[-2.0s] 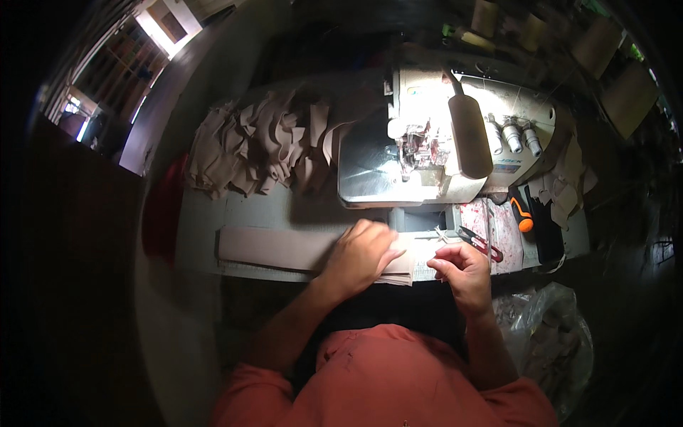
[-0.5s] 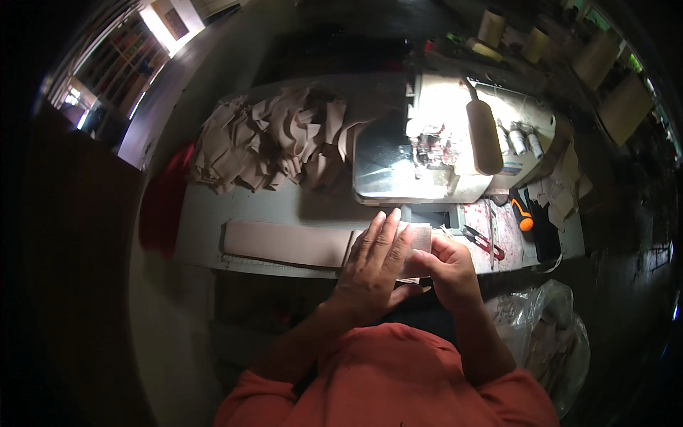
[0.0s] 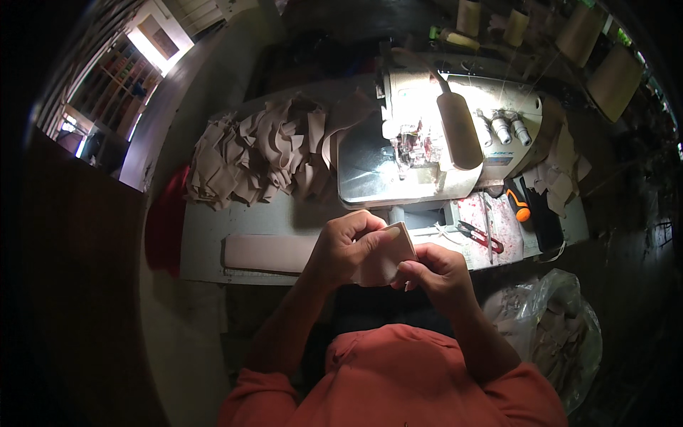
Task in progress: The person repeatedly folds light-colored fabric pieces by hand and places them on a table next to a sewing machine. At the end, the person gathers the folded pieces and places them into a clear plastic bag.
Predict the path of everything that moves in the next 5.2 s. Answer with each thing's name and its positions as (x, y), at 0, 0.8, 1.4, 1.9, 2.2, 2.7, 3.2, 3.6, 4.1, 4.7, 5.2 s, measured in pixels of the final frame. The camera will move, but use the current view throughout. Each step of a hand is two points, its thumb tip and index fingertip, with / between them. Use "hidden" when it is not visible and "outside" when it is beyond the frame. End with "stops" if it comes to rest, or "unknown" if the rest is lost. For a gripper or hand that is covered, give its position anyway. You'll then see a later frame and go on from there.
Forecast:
beige fabric strip: (384, 259) (386, 201) (345, 136) (313, 141) (313, 141) (313, 141) (313, 141) (313, 141) (313, 141) (313, 141) hidden
beige fabric strip: (299, 254) (299, 254) (299, 254) (312, 256) (315, 255) (316, 254) (385, 248) (380, 268) (388, 204) (385, 194) (342, 123)
left hand: (388, 233)/(384, 235) (384, 180)/(385, 171) (365, 153)/(369, 139) (397, 244)/(393, 231) (402, 241)/(399, 238) (249, 251)/(267, 232) (390, 271)/(376, 227) (392, 241)/(392, 237) (392, 195)/(393, 183) (382, 189)/(388, 179) (362, 135)/(366, 122)
right hand: (404, 263)/(398, 260) (405, 211)/(396, 201) (428, 232)/(419, 225) (438, 258)/(431, 253) (436, 257)/(432, 251) (405, 240)/(403, 241) (407, 244)/(393, 248) (403, 268)/(397, 258) (401, 221)/(403, 209) (400, 210)/(395, 198) (431, 240)/(424, 233)

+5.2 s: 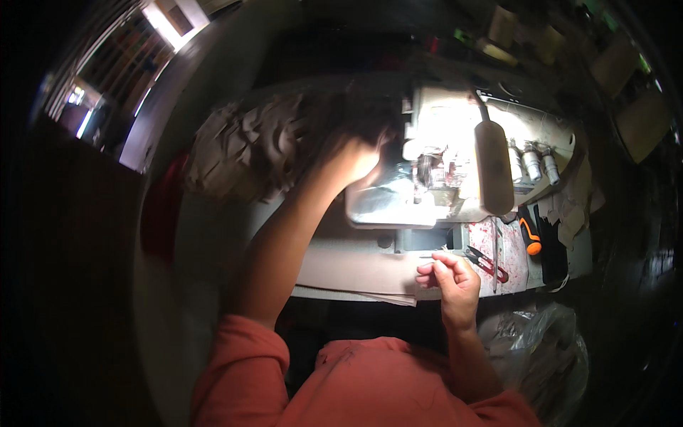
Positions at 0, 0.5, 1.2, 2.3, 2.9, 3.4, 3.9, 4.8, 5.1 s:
beige fabric strip: (326, 271) (316, 263) (312, 269) (382, 292) (393, 236) (400, 216) (382, 171) (361, 132) (361, 132)
beige fabric strip: hidden hidden hidden (336, 270) (336, 270) (336, 270) (336, 270) (320, 263) (315, 264)
left hand: (381, 145)/(387, 131) (402, 256)/(390, 247) (361, 309)/(382, 305) (393, 266)/(398, 254) (403, 213)/(399, 207) (404, 201)/(408, 192) (385, 182)/(395, 163) (400, 256)/(397, 253) (398, 292)/(394, 287)
right hand: (438, 265)/(432, 256) (399, 300)/(399, 297) (400, 266)/(402, 263) (400, 285)/(393, 273) (411, 249)/(405, 245) (417, 239)/(412, 226) (433, 246)/(428, 233) (416, 283)/(417, 274) (415, 269)/(415, 264)

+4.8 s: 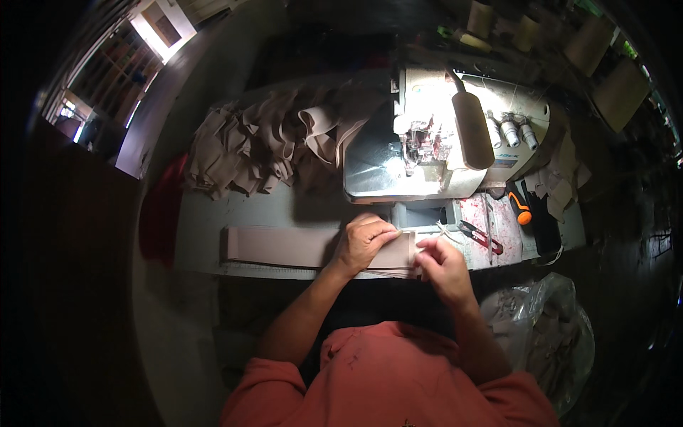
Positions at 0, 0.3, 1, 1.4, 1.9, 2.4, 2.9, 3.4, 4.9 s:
beige fabric strip: (318, 248) (313, 247) (337, 247) (341, 251) (380, 263) (386, 264) (389, 203) (391, 191) (320, 136)
beige fabric strip: hidden hidden (296, 259) (296, 259) (296, 259) (296, 259) (296, 259) (296, 259) (317, 245)
left hand: (395, 235)/(392, 232) (397, 268)/(392, 264) (309, 267)/(337, 287) (245, 208)/(255, 191) (402, 286)/(392, 237) (390, 246)/(385, 243) (395, 185)/(394, 179) (396, 174)/(395, 169) (400, 239)/(394, 227)
right hand: (414, 259)/(414, 252) (411, 244)/(411, 239) (425, 263)/(417, 260) (461, 278)/(454, 276) (412, 255)/(396, 253) (400, 273)/(397, 265) (404, 216)/(400, 216) (405, 210)/(405, 197) (405, 282)/(404, 279)

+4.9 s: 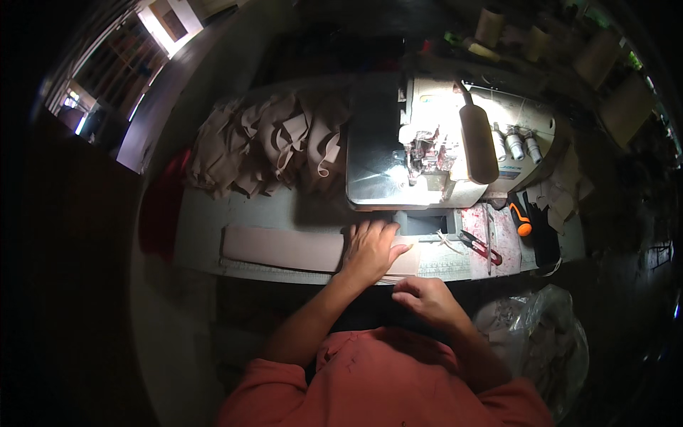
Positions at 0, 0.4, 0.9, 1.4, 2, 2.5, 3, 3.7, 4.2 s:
beige fabric strip: (317, 251) (318, 252) (297, 258) (336, 271) (384, 273) (381, 266) (390, 219) (392, 197) (348, 128)
left hand: (399, 246)/(393, 234) (399, 244)/(396, 239) (318, 264)/(342, 258) (386, 278)/(366, 230) (387, 255)/(383, 254) (382, 246)/(376, 245) (395, 195)/(391, 188) (388, 189)/(393, 179) (365, 146)/(371, 130)
right hand: (403, 289)/(402, 286) (406, 278)/(404, 275) (399, 247)/(396, 247) (402, 251)/(394, 251) (395, 279)/(393, 259) (394, 272)/(388, 260) (405, 230)/(399, 232) (406, 216)/(401, 205) (435, 251)/(428, 242)

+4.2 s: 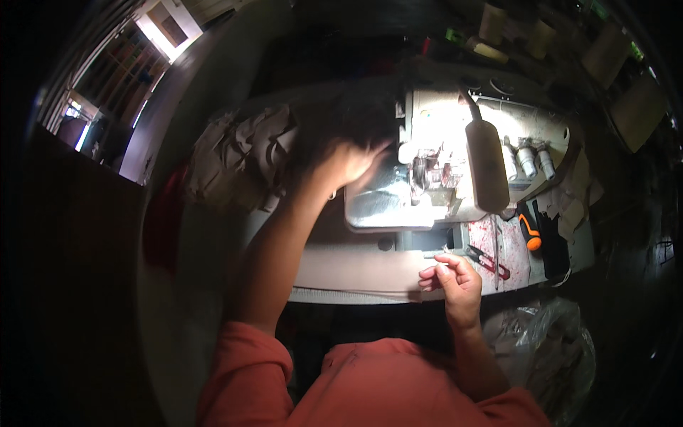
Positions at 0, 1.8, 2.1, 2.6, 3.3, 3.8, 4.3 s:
beige fabric strip: (352, 139) (346, 161) (346, 161) (346, 161) (346, 161) hidden hidden
beige fabric strip: (329, 271) (369, 278) (389, 286) (394, 227) (394, 217) (336, 138) (324, 143)
left hand: (371, 158)/(376, 141) (406, 304)/(394, 256) (397, 273)/(399, 263) (403, 210)/(401, 202) (395, 214)/(401, 202) (358, 149)/(360, 129) (382, 151)/(378, 135)
right hand: (441, 268)/(434, 259) (407, 281)/(399, 277) (402, 295)/(396, 284) (409, 246)/(409, 235) (412, 233)/(407, 221) (424, 284)/(417, 277) (399, 295)/(394, 284)

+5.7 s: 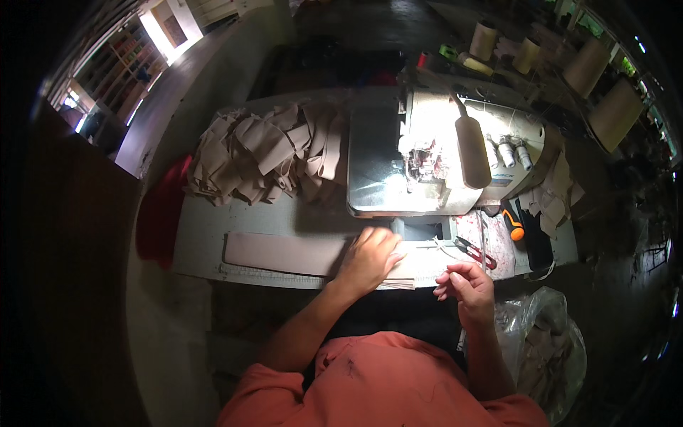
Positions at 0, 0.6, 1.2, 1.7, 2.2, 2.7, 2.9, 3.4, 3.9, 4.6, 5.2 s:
beige fabric strip: (315, 254) (315, 253) (306, 247) (351, 265) (387, 266) (392, 225) (395, 219) (393, 205) (355, 133) (337, 150) (337, 150)
beige fabric strip: hidden hidden hidden (340, 262) (340, 262) (340, 262) (340, 262) (340, 262) (340, 262) (319, 256) (323, 249)
left hand: (397, 252)/(392, 246) (391, 254)/(391, 245) (197, 226)/(204, 210) (394, 295)/(383, 238) (389, 247)/(382, 249) (402, 205)/(396, 197) (397, 209)/(402, 200) (391, 197)/(396, 188) (374, 141)/(377, 124) (403, 252)/(397, 248) (263, 247)/(285, 240)
right hand: (455, 275)/(448, 269) (404, 256)/(411, 252) (422, 246)/(420, 246) (392, 261)/(380, 257) (395, 276)/(390, 271) (407, 239)/(401, 235) (411, 235)/(406, 227) (407, 222)/(401, 212) (429, 251)/(420, 243) (401, 295)/(399, 283) (399, 252)/(395, 251)

